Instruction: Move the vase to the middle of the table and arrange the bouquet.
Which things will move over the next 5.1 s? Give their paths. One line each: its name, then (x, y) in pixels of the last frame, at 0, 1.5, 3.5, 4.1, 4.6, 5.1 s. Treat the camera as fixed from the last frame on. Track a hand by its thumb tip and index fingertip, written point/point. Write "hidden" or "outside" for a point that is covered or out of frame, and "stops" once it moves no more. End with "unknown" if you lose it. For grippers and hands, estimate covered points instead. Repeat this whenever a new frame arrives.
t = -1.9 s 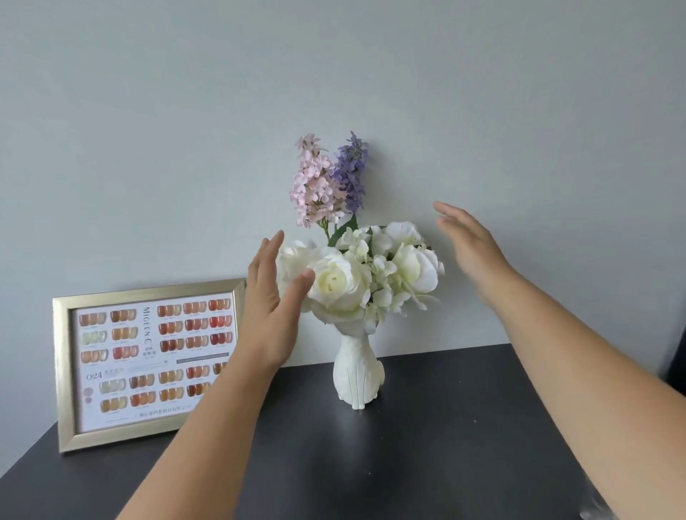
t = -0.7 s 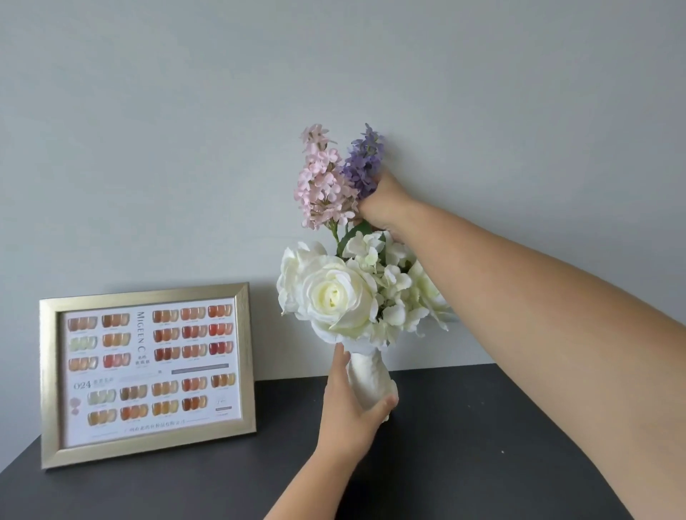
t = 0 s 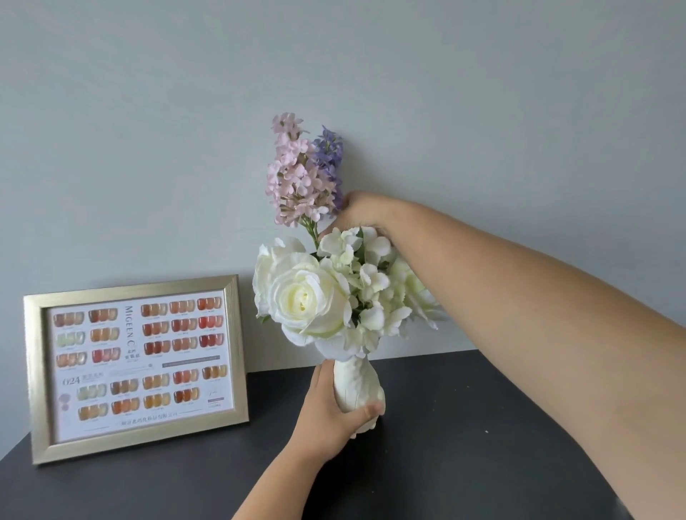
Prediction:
white cat-shaped vase: (358, 390) (357, 397) (354, 396) (355, 396) (367, 413) (367, 413)
white rose with leafy stem: hidden hidden (398, 234) (444, 184) outside hidden
purple lilac sprig: (328, 163) (382, 163) (393, 177) stops
left hand: (382, 408)/(355, 361) (380, 410)/(351, 362) (379, 415)/(349, 358) (380, 416)/(351, 362) (377, 359)/(316, 352) (370, 338)/(398, 286)
right hand: (324, 237)/(329, 229) (371, 243)/(373, 238) (402, 243)/(389, 244) (406, 226)/(407, 207) outside outside

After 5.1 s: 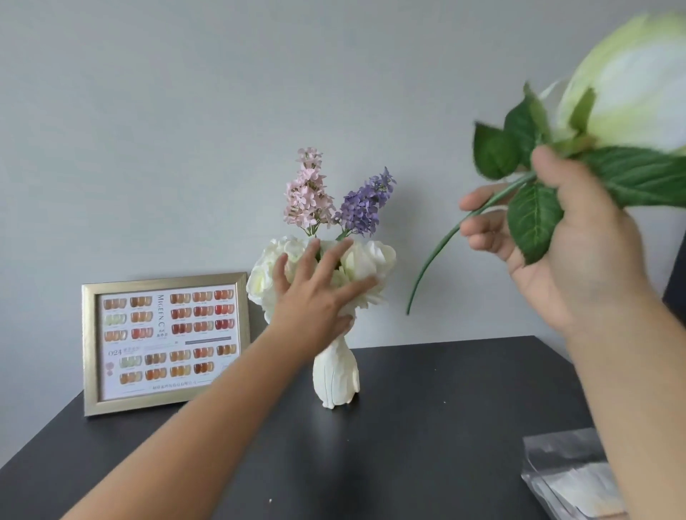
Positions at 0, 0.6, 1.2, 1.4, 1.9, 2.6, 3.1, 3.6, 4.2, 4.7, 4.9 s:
white rose with leafy stem: (627, 97) (557, 288) (435, 239) (414, 243) (406, 222) (425, 228) (396, 230) (419, 272) (389, 307) (388, 295) (373, 284)
left hand: (344, 319)/(366, 280) (350, 263)/(373, 258) (355, 269)/(369, 252) (340, 281)/(331, 236) (315, 306)/(315, 265) (353, 342)/(328, 323) (349, 347)/(329, 326) (348, 349)/(329, 329) (348, 352)/(331, 338) stops
right hand: (529, 155)/(491, 176) (472, 284)/(454, 285) (375, 278)/(369, 274) (362, 278)/(366, 274) (364, 269)/(368, 284) (375, 263)/(376, 279) (376, 277)/(380, 289) (370, 285)/(373, 282) (358, 327)/(372, 323) (382, 296)/(398, 282) (373, 282)/(377, 274)

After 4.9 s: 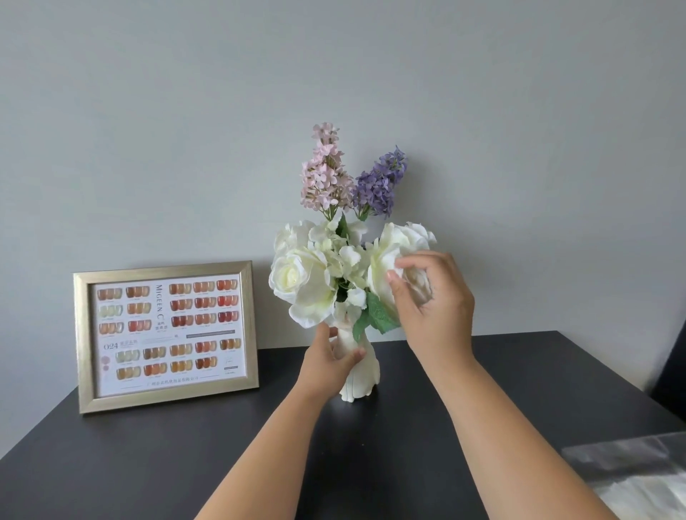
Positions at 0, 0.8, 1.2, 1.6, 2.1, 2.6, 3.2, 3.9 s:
white rose with leafy stem: (400, 277) (385, 255) (384, 268) (397, 282) (399, 290) stops
left hand: (363, 346)/(345, 329) (363, 348)/(343, 325) (363, 348)/(343, 326) (362, 349)/(345, 326) (363, 351)/(345, 327) (364, 351)/(344, 320) (363, 352)/(346, 334) (346, 394)/(307, 352)
right hand: (395, 274)/(400, 264) (375, 244)/(374, 241) (381, 263)/(381, 258) (371, 296)/(389, 270) (388, 218)/(381, 204) (403, 238)/(397, 238) (366, 388)/(372, 351) (366, 396)/(377, 355)

